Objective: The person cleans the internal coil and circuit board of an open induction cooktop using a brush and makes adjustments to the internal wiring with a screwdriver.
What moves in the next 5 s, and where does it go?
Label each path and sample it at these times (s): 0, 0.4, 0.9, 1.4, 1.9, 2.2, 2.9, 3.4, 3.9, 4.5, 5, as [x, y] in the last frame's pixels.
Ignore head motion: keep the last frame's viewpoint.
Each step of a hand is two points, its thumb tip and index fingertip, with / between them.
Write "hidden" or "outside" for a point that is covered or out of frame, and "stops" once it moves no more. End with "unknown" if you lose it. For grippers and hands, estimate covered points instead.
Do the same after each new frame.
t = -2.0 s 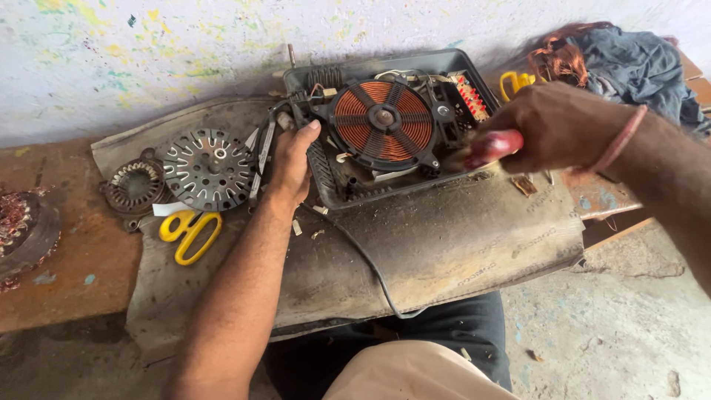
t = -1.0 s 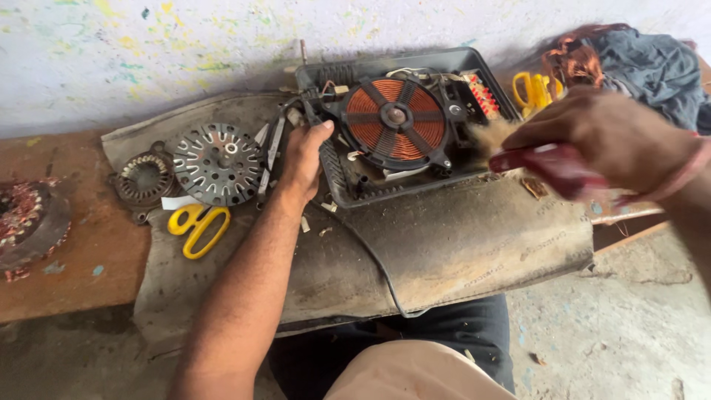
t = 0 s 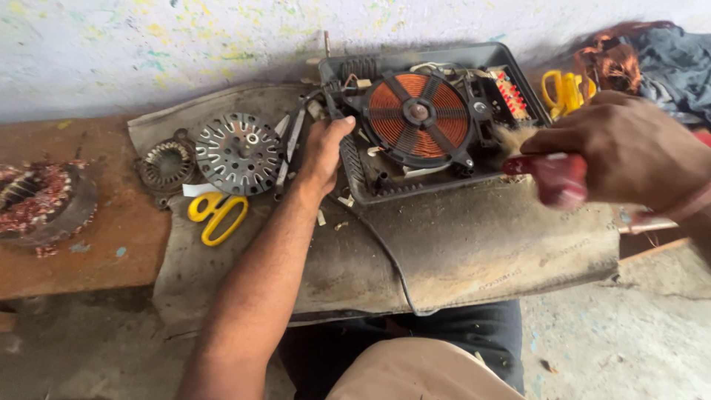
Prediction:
red-handled paintbrush: [539, 167] [518, 190] [437, 184] [443, 170] [452, 178] [471, 155] [541, 119] [547, 153] [570, 128] [464, 25] [429, 64]
left hand: [348, 122]/[359, 117] [351, 122]/[361, 118] [353, 121]/[364, 115] [347, 120]/[357, 114] [350, 121]/[358, 120] [351, 122]/[358, 117] [350, 122]/[360, 120] [347, 121]/[357, 118] [346, 123]/[357, 120] [347, 121]/[354, 113] [335, 105]/[341, 108]
right hand: [542, 176]/[534, 158] [492, 187]/[481, 177] [424, 181]/[417, 177] [464, 180]/[471, 167] [431, 175]/[416, 162] [480, 165]/[473, 150] [511, 151]/[490, 140] [531, 153]/[514, 138] [548, 157]/[529, 142] [429, 45]/[429, 28] [407, 92]/[403, 82]

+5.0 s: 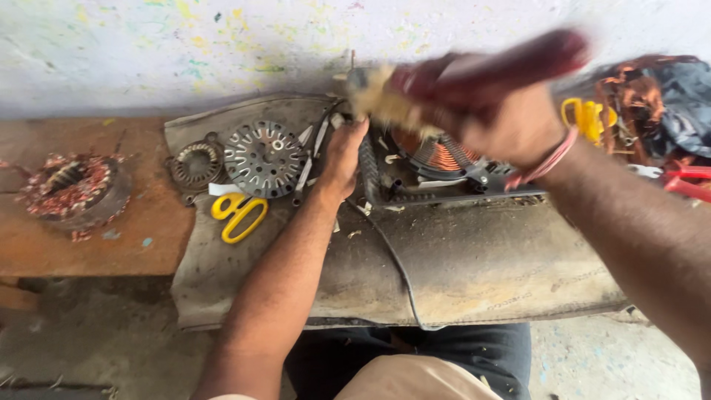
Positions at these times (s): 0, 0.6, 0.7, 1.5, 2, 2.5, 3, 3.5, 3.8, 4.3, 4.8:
open induction cooktop with copper coil: [453, 133] [450, 129] [449, 130] [454, 133] [450, 132] [450, 129] [446, 130] [459, 133] [472, 134] stops
red-handled paintbrush: [455, 83] [440, 140] [455, 130] [428, 146] [428, 161] [464, 154] [452, 188] [571, 64] [570, 0] [465, 13] [449, 64]
left hand: [362, 117]/[367, 120] [363, 122]/[379, 125] [359, 117]/[373, 120] [365, 119]/[382, 121] [363, 120]/[379, 120] [361, 122]/[374, 121] [362, 122]/[374, 119] [375, 127]/[382, 123] [375, 135]/[385, 115] stops
right hand: [432, 108]/[429, 99] [408, 186]/[405, 157] [425, 187]/[421, 157] [421, 179]/[424, 163] [423, 199]/[431, 180] [463, 192]/[448, 160] [431, 199]/[410, 177] [547, 93]/[543, 63] [567, 46]/[560, 27] [467, 65]/[461, 43] [392, 89]/[397, 82]

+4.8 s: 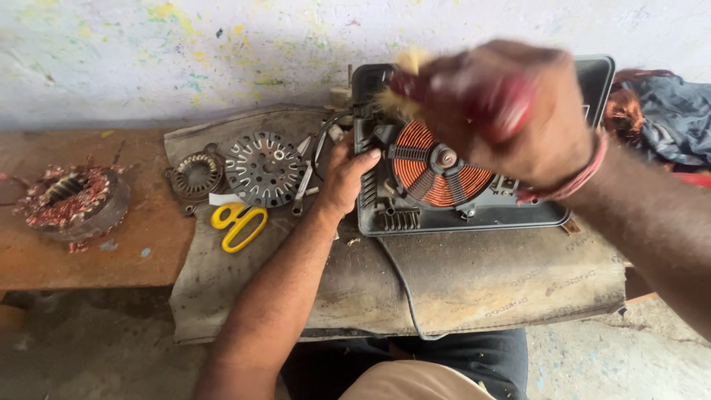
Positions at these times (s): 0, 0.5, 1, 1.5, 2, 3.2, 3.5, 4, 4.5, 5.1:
open induction cooktop with copper coil: [475, 148] [479, 149] [476, 146] [462, 149] [462, 151] [456, 152] stops
red-handled paintbrush: [455, 93] [439, 227] [505, 205] [649, 110] [681, 127] [356, 100] [336, 126] [399, 101] [421, 118] [403, 83]
left hand: [377, 154]/[384, 130] [377, 149]/[386, 129] [376, 147]/[383, 133] [374, 142]/[378, 139] [371, 148]/[361, 137] [378, 99]/[371, 112] [357, 119]/[348, 119] [404, 109]/[392, 95] [406, 114]/[399, 87] [373, 88]/[367, 76]
right hand: [401, 116]/[404, 109] [426, 205]/[417, 191] [451, 197]/[452, 192] [615, 101]/[651, 63] [625, 134]/[676, 94] [582, 120]/[563, 124] [576, 129]/[556, 127] [573, 140]/[556, 129] stops

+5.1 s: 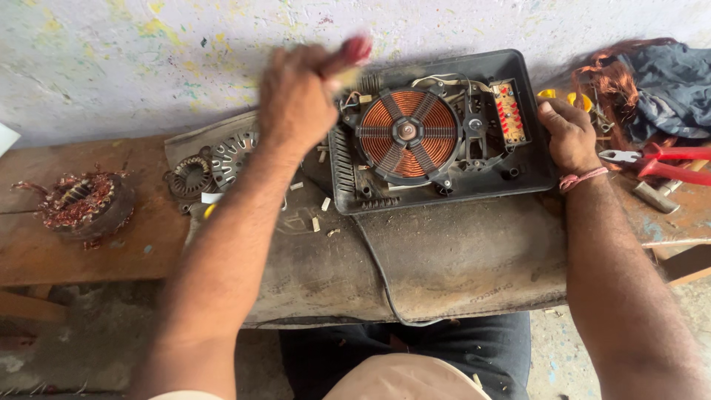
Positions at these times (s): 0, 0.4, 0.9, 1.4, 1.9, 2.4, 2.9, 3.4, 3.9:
open induction cooktop with copper coil: [435, 133] [441, 133] [437, 133] [436, 132] [435, 130] [439, 127] [455, 116] [451, 116] [450, 117]
red-handled paintbrush: [342, 64] [338, 46] [252, 65] [227, 117] [233, 130] stops
left hand: [336, 74]/[329, 64] [333, 63]/[322, 49] [249, 81]/[231, 61] [230, 124]/[219, 116] [337, 103]/[323, 116] [340, 117]/[351, 119] [357, 110]/[370, 110] stops
right hand: [544, 106]/[532, 100] [547, 105]/[534, 100] [543, 107]/[532, 103] [543, 108]/[531, 101] [540, 114]/[530, 100] [551, 114]/[541, 93] [572, 104]/[563, 86] [581, 100]/[559, 92] [585, 120]/[595, 119]

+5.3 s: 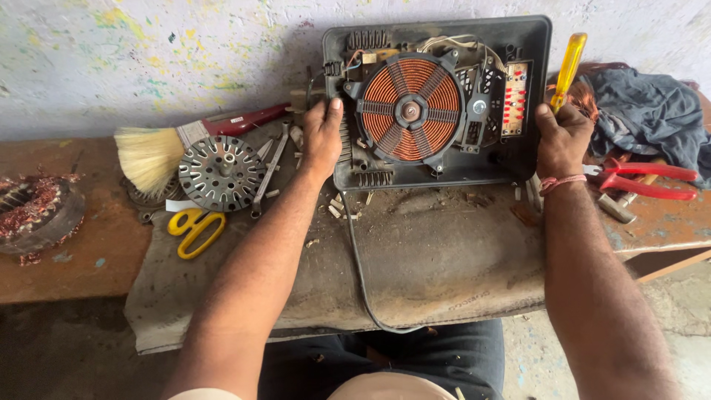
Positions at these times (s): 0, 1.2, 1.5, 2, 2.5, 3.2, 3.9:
yellow-handled screwdriver: [559, 94] [508, 182] [502, 178] [517, 179] [503, 184] [457, 211] [459, 213]
right hand: [542, 108]/[539, 107] [479, 172]/[479, 161] [471, 170]/[471, 156] [480, 172]/[477, 161] [473, 172]/[471, 161] [440, 190]/[436, 177] [439, 185]/[433, 175]

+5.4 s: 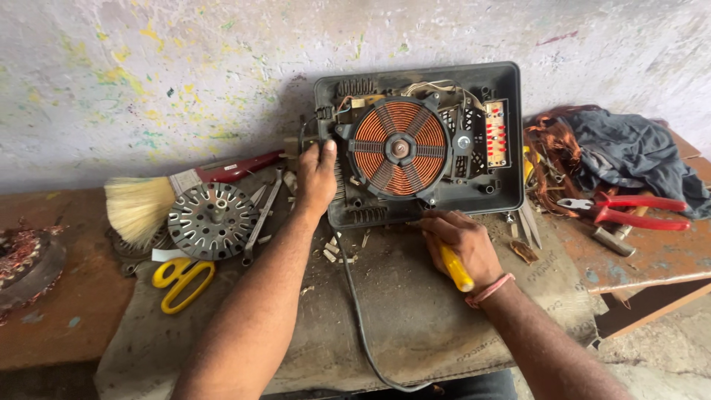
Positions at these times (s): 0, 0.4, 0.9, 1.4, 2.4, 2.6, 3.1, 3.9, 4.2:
yellow-handled screwdriver: [447, 253] [436, 253] [447, 251] [448, 253] [430, 253] [430, 254] [425, 256] stops
right hand: [425, 230]/[421, 222] [422, 231]/[419, 225] [420, 234]/[416, 224] [426, 234]/[421, 224] [420, 237]/[411, 222] [417, 239]/[404, 224] stops

